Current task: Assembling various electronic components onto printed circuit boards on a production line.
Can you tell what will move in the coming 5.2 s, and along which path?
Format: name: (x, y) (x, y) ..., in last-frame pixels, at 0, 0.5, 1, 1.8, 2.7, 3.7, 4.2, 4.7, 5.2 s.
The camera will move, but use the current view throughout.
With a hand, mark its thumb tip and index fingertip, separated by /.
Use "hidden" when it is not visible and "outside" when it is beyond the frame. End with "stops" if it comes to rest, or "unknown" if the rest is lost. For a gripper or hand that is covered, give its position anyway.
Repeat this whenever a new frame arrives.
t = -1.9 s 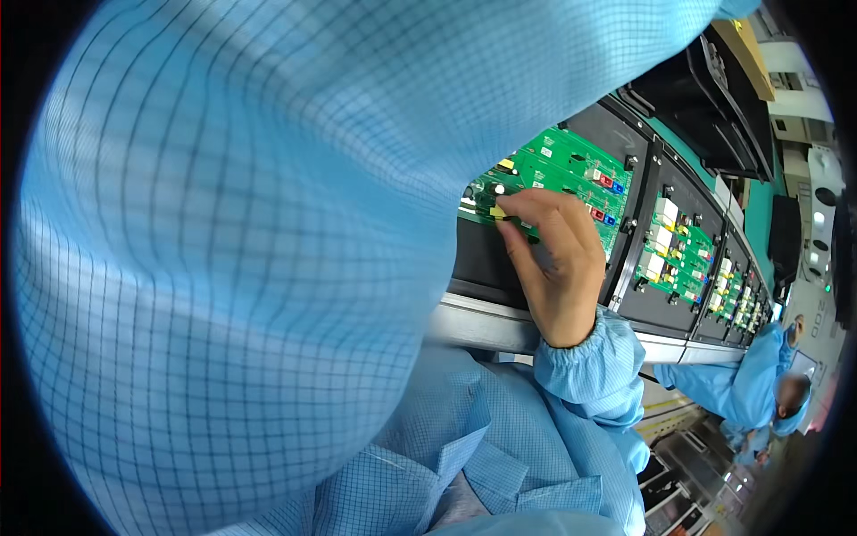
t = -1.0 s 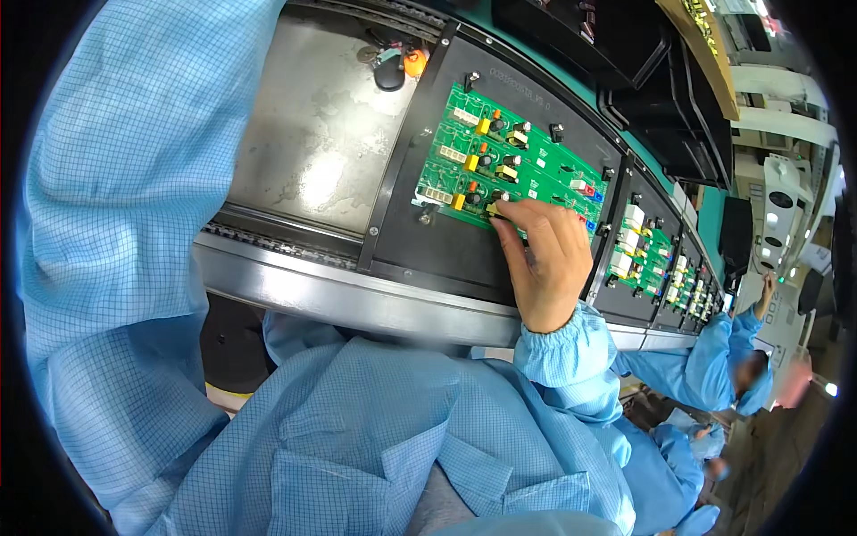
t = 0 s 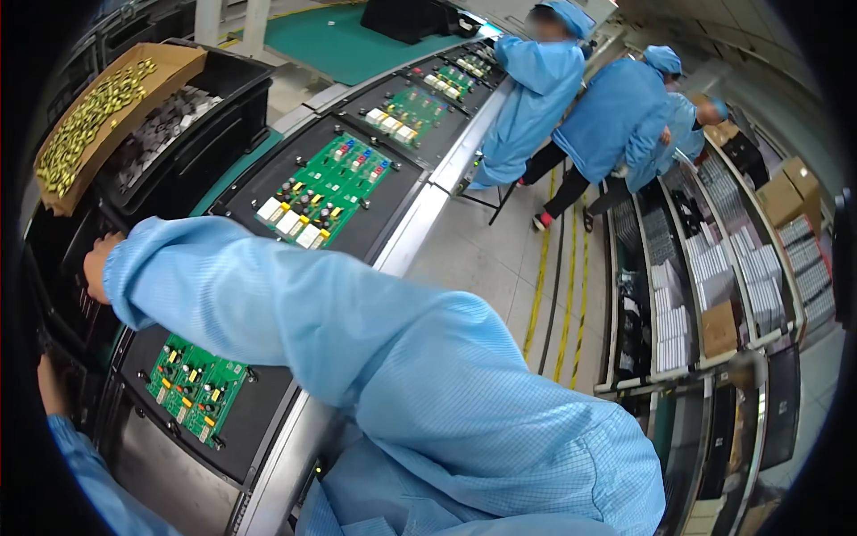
brown cylindrical capacitor: hidden hidden hidden (210, 225) (217, 293) (207, 311) (199, 317) (209, 306) (209, 306)
left hand: (65, 383)/(56, 355) (59, 357)/(50, 332) (83, 309)/(77, 301) (183, 321)/(182, 310) (141, 360)/(132, 334) (80, 371)/(72, 356) (77, 374)/(71, 367) (86, 388)/(78, 384) (83, 358)/(78, 345)
right hand: (97, 302)/(104, 276) (95, 231)/(102, 217) (140, 243)/(143, 231) (194, 239)/(185, 234) (201, 295)/(183, 299) (176, 327)/(173, 319) (175, 330)/(173, 321) (168, 331)/(163, 320) (120, 267)/(118, 248)

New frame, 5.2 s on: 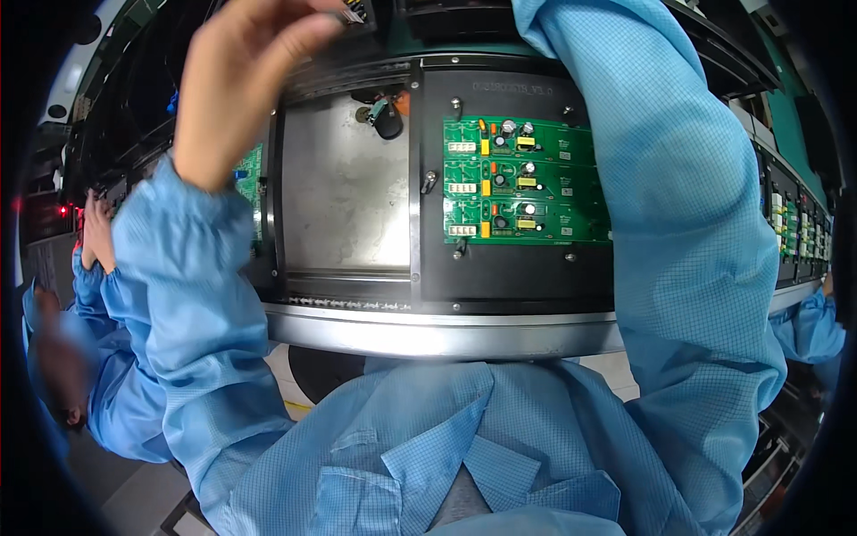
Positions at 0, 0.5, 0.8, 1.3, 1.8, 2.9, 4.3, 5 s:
brown cylindrical capacitor: hidden hidden (628, 115) (608, 139) (605, 151) (631, 169) (587, 175) (595, 175)
small black and yellow component: (352, 15) (495, 160) (508, 161) (514, 161) hidden (575, 166) stops
left hand: (329, 29)/(336, 10) (473, 173)/(488, 158) (492, 178)/(505, 170) (498, 168)/(516, 158) (515, 166)/(531, 158) (432, 3)/outside (454, 23)/(451, 17) (554, 191)/(560, 180)
right hand: outside (566, 25)/(578, 9) (611, 110)/(599, 95) (601, 144)/(587, 123) (605, 159)/(587, 134) (624, 164)/(620, 152) (591, 167)/(584, 157) (599, 173)/(594, 160)

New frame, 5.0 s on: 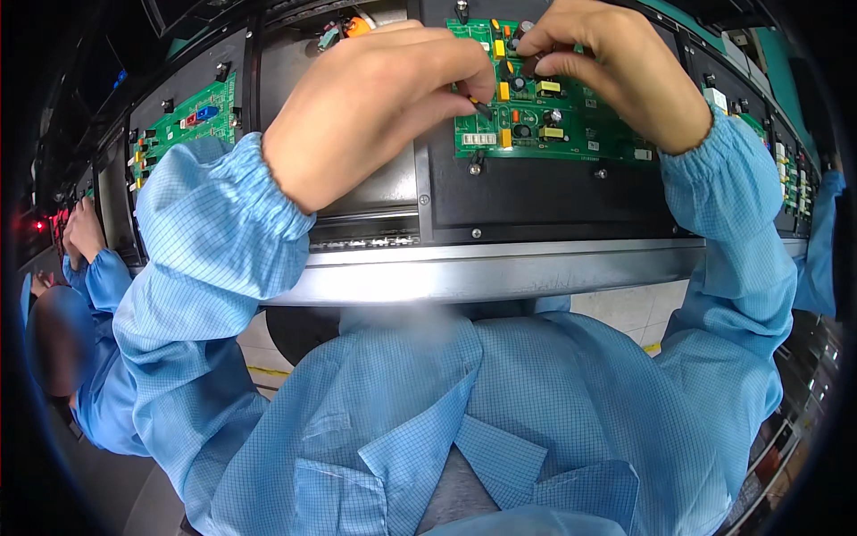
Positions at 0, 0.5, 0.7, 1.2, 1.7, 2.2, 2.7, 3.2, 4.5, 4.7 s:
brown cylindrical capacitor: (532, 64) (531, 63) (533, 64) (529, 74) (417, 62) (167, 116) stops
small black and yellow component: (481, 107) (480, 108) (480, 110) (475, 113) (471, 115) (364, 129) (168, 200) (141, 188) (148, 289) (154, 278)
left hand: (458, 109)/(467, 86) (455, 111)/(463, 89) (455, 112)/(460, 89) (473, 113)/(471, 90) (461, 112)/(462, 91) (489, 108)/(526, 91) (211, 212)/(202, 186) (186, 204)/(183, 178) (171, 250)/(178, 219) (187, 248)/(188, 239)
right hand: (549, 73)/(538, 52) (543, 66)/(533, 47) (544, 67)/(534, 49) (548, 64)/(538, 44) (549, 67)/(537, 44) outside unknown

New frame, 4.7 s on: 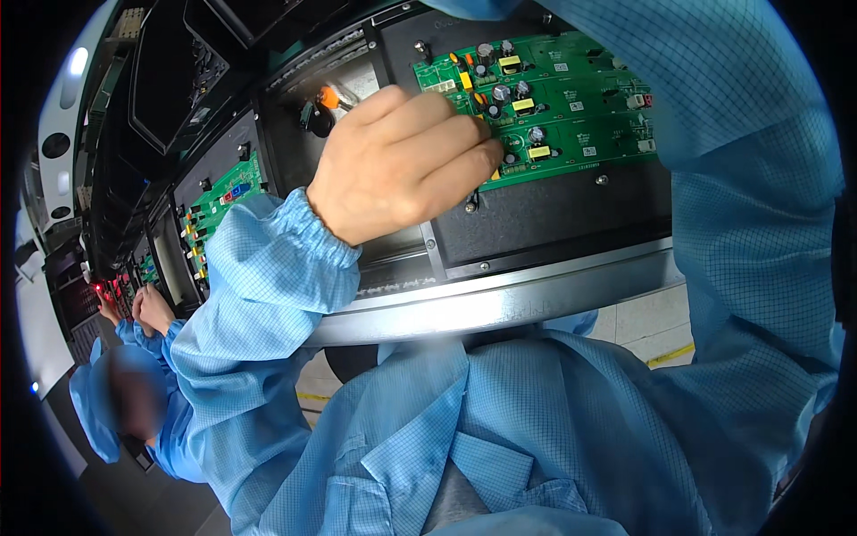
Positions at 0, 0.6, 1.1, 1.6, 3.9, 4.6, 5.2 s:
brown cylindrical capacitor: hidden (443, 2) (542, 63) (570, 106) (548, 109) (529, 109) (507, 121)
small black and yellow component: (483, 150) (463, 153) (447, 155) stops
left hand: (462, 159)/(483, 144) (475, 153)/(494, 132) (227, 39)/(220, 16) (266, 42)/(264, 35) unknown
right hand: outside (465, 1)/outside (576, 72)/(538, 23) (608, 116)/(564, 78) (565, 95)/(514, 71) (571, 111)/(540, 81) (578, 104)/(546, 78)

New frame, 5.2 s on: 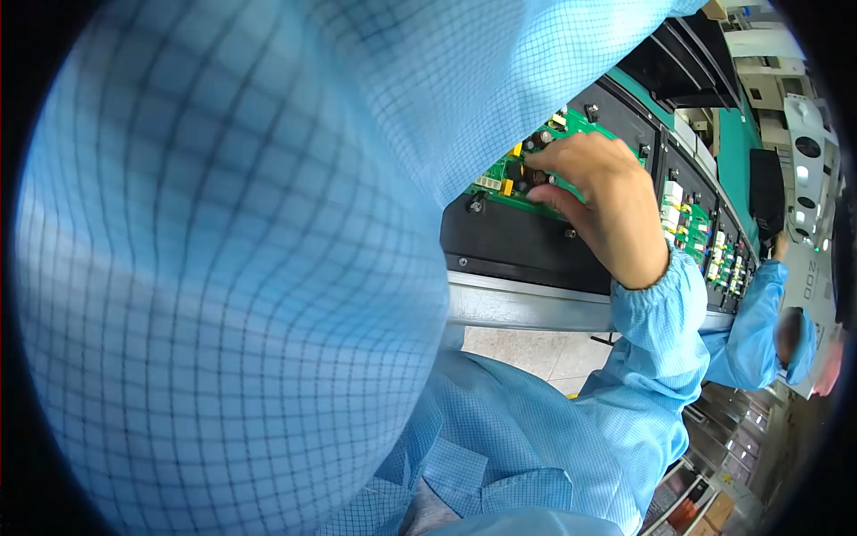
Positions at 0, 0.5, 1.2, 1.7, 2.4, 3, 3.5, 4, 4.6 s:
brown cylindrical capacitor: (537, 177) (515, 181) stops
white cube relay: hidden (673, 5) (525, 103) (428, 67) (443, 68) (452, 69) (439, 86) (441, 73) (469, 93)
white cube relay: hidden hidden hidden hidden hidden (697, 33) (612, 117) (580, 135) (541, 104)
left hand: outside (671, 20)/(675, 2) (507, 134)/(537, 77) (438, 83)/(427, 62) (460, 149)/(461, 107) (468, 97)/(454, 61) (446, 108)/(450, 83) (436, 94)/(448, 63) (454, 100)/(472, 77)
right hand: (552, 185)/(548, 158) (663, 34)/(659, 29) (596, 6)/(597, 5) outside outside (681, 29)/(687, 27) (599, 137)/(611, 99) (569, 156)/(562, 114) (535, 126)/(531, 92)

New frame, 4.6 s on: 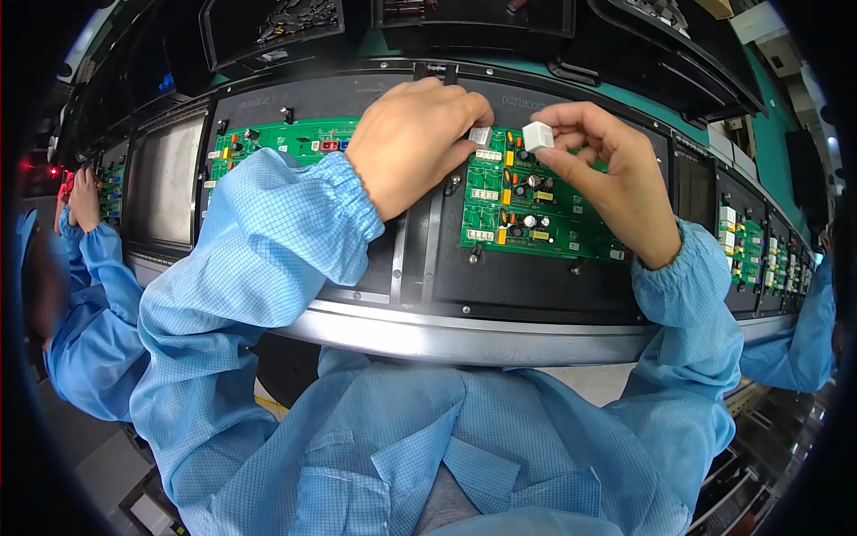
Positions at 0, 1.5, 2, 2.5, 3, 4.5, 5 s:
white cube relay: (479, 135) (497, 140) (503, 144) (507, 143) (507, 149) (472, 167) (472, 167)
white cube relay: (538, 137) (517, 141) (521, 145) (523, 146) stops
white cube relay: hidden hidden hidden hidden hidden (667, 79) (600, 157)
left hand: (467, 144)/(479, 120) (489, 154)/(479, 126) (494, 158)/(483, 130) (499, 159)/(485, 132) (514, 144)/(507, 120) (596, 7)/(602, 5) (467, 49)/(498, 39)
right hand: (541, 158)/(532, 124) (529, 155)/(530, 131) (529, 163)/(533, 138) (534, 159)/(536, 134) (690, 43)/(690, 33) (651, 79)/(667, 72) (582, 177)/(592, 145)

